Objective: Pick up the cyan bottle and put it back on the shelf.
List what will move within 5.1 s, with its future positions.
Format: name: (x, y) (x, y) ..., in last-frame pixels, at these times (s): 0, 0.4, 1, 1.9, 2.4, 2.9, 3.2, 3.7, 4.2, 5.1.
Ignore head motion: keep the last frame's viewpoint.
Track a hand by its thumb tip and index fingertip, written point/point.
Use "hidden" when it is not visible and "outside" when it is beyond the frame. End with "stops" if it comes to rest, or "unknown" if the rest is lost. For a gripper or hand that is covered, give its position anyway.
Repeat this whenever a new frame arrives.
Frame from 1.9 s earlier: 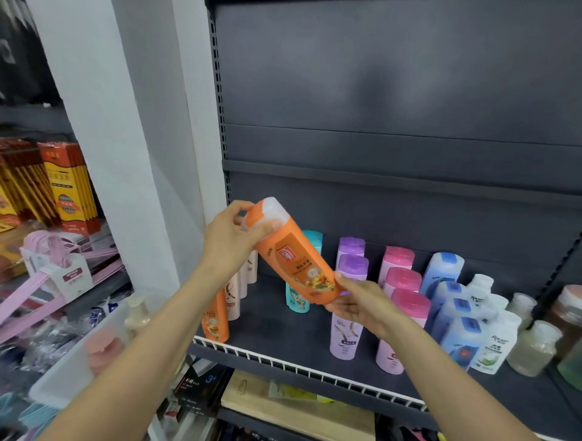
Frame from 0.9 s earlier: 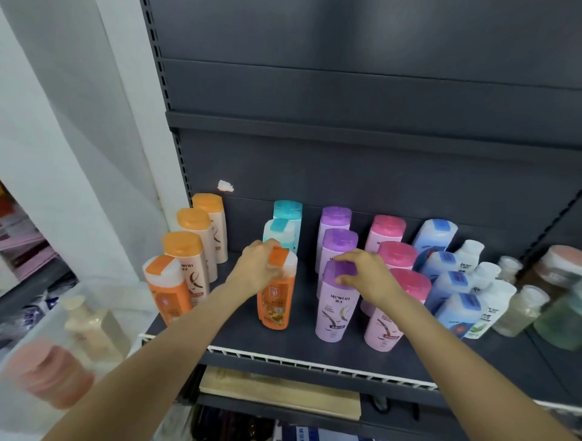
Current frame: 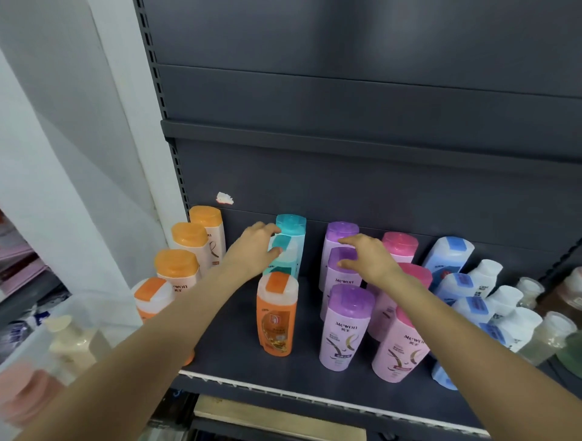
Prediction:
cyan bottle with white cap: (281, 257) (281, 264) (273, 208) (293, 180) (290, 184) (271, 199) (258, 203) (243, 204) (274, 250) (286, 263)
left hand: (283, 246)/(281, 225) (284, 260)/(289, 234) (261, 196)/(257, 162) (216, 201)/(209, 144) (215, 187)/(203, 144) (208, 172)/(205, 170) (203, 174)/(200, 176) (233, 179)/(222, 160) (285, 236)/(288, 212) (294, 258)/(300, 233)
right hand: (339, 263)/(339, 238) (338, 262)/(332, 246) (315, 228)/(324, 225) (375, 190)/(367, 170) (375, 195)/(355, 187) (341, 211)/(333, 212) (325, 213)/(319, 222) (323, 241)/(332, 232) (335, 262)/(332, 243) (328, 248)/(334, 236)

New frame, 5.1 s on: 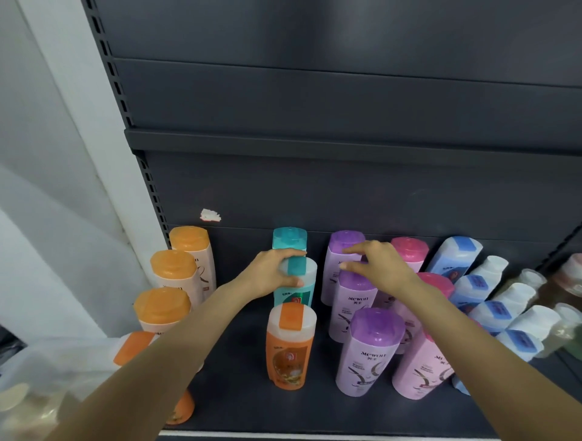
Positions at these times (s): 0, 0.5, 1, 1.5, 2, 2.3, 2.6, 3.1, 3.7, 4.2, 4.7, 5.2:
pale cyan bottle with teal cap: (289, 247) (292, 247) (288, 243) (262, 202) (278, 221) (298, 226) (302, 232) (289, 233) (293, 226) (275, 198) (289, 234) (296, 252)
left hand: (303, 281)/(305, 250) (292, 244)/(286, 224) (290, 232)/(285, 209) (252, 177)/(243, 139) (205, 201)/(204, 137) (205, 217)/(202, 165) (210, 252)/(197, 184) (177, 218)/(178, 183) (215, 210)/(207, 199) (247, 164)/(234, 156) (302, 214)/(294, 191) (308, 248)/(301, 228)
right hand: (339, 265)/(342, 250) (344, 246)/(338, 234) (333, 237)/(333, 229) (324, 207)/(319, 228) (349, 224)/(339, 245) (382, 216)/(378, 225) (397, 232)/(383, 218) (381, 249)/(366, 225) (370, 230)/(356, 244) (333, 215)/(335, 223) (339, 246)/(333, 233) (341, 241)/(334, 232)

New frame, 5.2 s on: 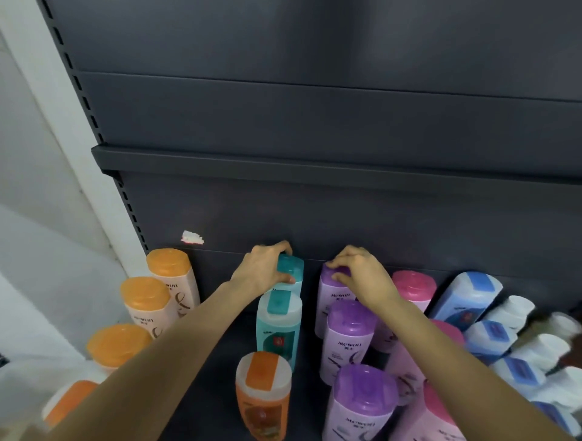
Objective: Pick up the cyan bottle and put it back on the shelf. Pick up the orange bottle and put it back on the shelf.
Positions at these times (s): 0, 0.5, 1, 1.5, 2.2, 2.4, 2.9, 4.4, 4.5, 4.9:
pale cyan bottle with teal cap: (287, 278) (281, 278) (265, 294) stops
cream bottle with orange cap: (176, 279) (176, 279) (178, 291) (190, 292) (148, 244) (147, 229) (149, 224) (147, 227) (147, 223) (139, 238)
left hand: (296, 279)/(290, 255) (270, 277)/(263, 253) (189, 266)/(179, 244) (199, 275)/(204, 248) (127, 211)/(114, 189) (66, 200)/(52, 179) (53, 215)/(71, 195) (66, 213)/(38, 170) (75, 210)/(53, 167) (100, 226)/(84, 188)
right hand: (333, 273)/(327, 261) (291, 267)/(286, 249) (278, 269)/(267, 255) (279, 268)/(267, 257) (222, 262)/(230, 238) (217, 243)/(226, 251) (232, 222)/(235, 229) (212, 244)/(215, 257) (209, 246)/(208, 257) (156, 275)/(175, 254)

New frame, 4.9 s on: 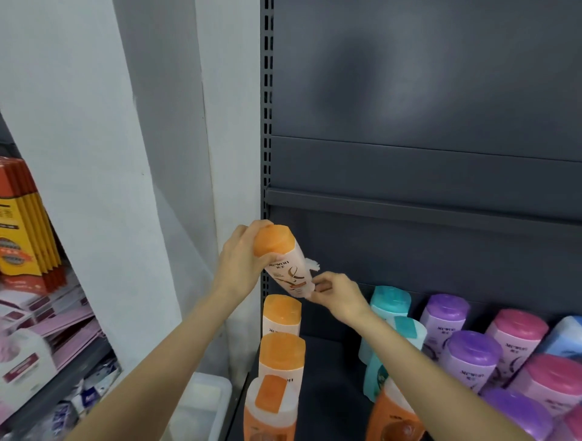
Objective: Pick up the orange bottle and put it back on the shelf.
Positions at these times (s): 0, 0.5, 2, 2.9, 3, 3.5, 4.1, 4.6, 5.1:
cream bottle with orange cap: (286, 261) (287, 280) (300, 324) stops
cream bottle with orange cap: (282, 319) (282, 319) (277, 319) (335, 280) (356, 268) (481, 316) (444, 322) (388, 334) (373, 323)
left hand: (280, 249)/(268, 219) (293, 283)/(286, 255) (272, 289)/(272, 283) (299, 301)/(287, 282) (333, 307)/(304, 269) (373, 316)/(363, 268) (318, 293)/(305, 265) (279, 290)/(269, 255) (279, 288)/(277, 303)
right hand: (305, 293)/(311, 277) (287, 311)/(293, 299) (281, 313)/(286, 290) (356, 255)/(362, 235) (384, 247)/(391, 227) (509, 267)/(475, 267) (478, 296)/(457, 276) (431, 318)/(421, 280) (393, 308)/(422, 262)

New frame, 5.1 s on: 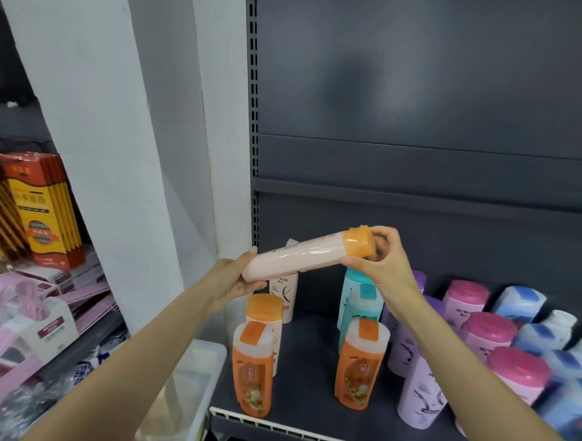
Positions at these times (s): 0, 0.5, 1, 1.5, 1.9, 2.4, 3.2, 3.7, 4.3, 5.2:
cream bottle with orange cap: (309, 254) (298, 234) (276, 266) (266, 273) (267, 273) (273, 311) stops
cream bottle with orange cap: (266, 322) (266, 322) (266, 322) (266, 322) (268, 320) (266, 311) (291, 232) (310, 221) (300, 228) (279, 267)
left hand: (259, 251)/(259, 265) (259, 265)/(263, 269) (269, 298)/(267, 296) (269, 297)/(266, 296) (272, 298)/(270, 285) (267, 301)/(265, 277) (244, 212)/(240, 195) (261, 219)/(254, 177) (257, 238)/(243, 189) (269, 241)/(259, 214)
right hand: (341, 260)/(364, 227) (321, 240)/(338, 220) (278, 273)/(298, 257) (274, 286)/(281, 271) (276, 284)/(286, 264) (287, 283)/(289, 268) (344, 248)/(333, 260) (367, 249)/(362, 231) (360, 241)/(358, 225) (309, 298)/(308, 294)

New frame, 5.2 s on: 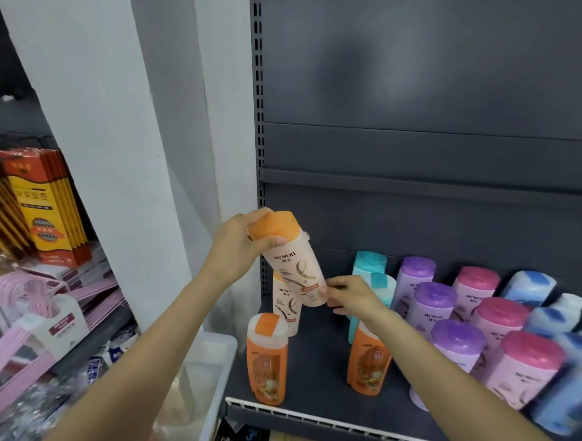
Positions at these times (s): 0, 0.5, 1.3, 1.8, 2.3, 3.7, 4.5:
cream bottle with orange cap: (291, 258) (281, 295) (281, 303) (284, 309) stops
orange bottle with white cap: (267, 359) (267, 359) (267, 359) (269, 357) (263, 324) (295, 269) (255, 288)
left hand: (283, 232)/(270, 205) (289, 285)/(281, 257) (284, 287)/(274, 271) (274, 328)/(277, 302) (254, 299)/(256, 279) (230, 293)/(216, 236) (181, 309)/(182, 260)
right hand: (321, 289)/(320, 284) (305, 280)/(303, 264) (295, 270)/(292, 264) (284, 289)/(279, 279) (286, 285)/(285, 275) (361, 308)/(355, 282) (303, 307)/(306, 310)

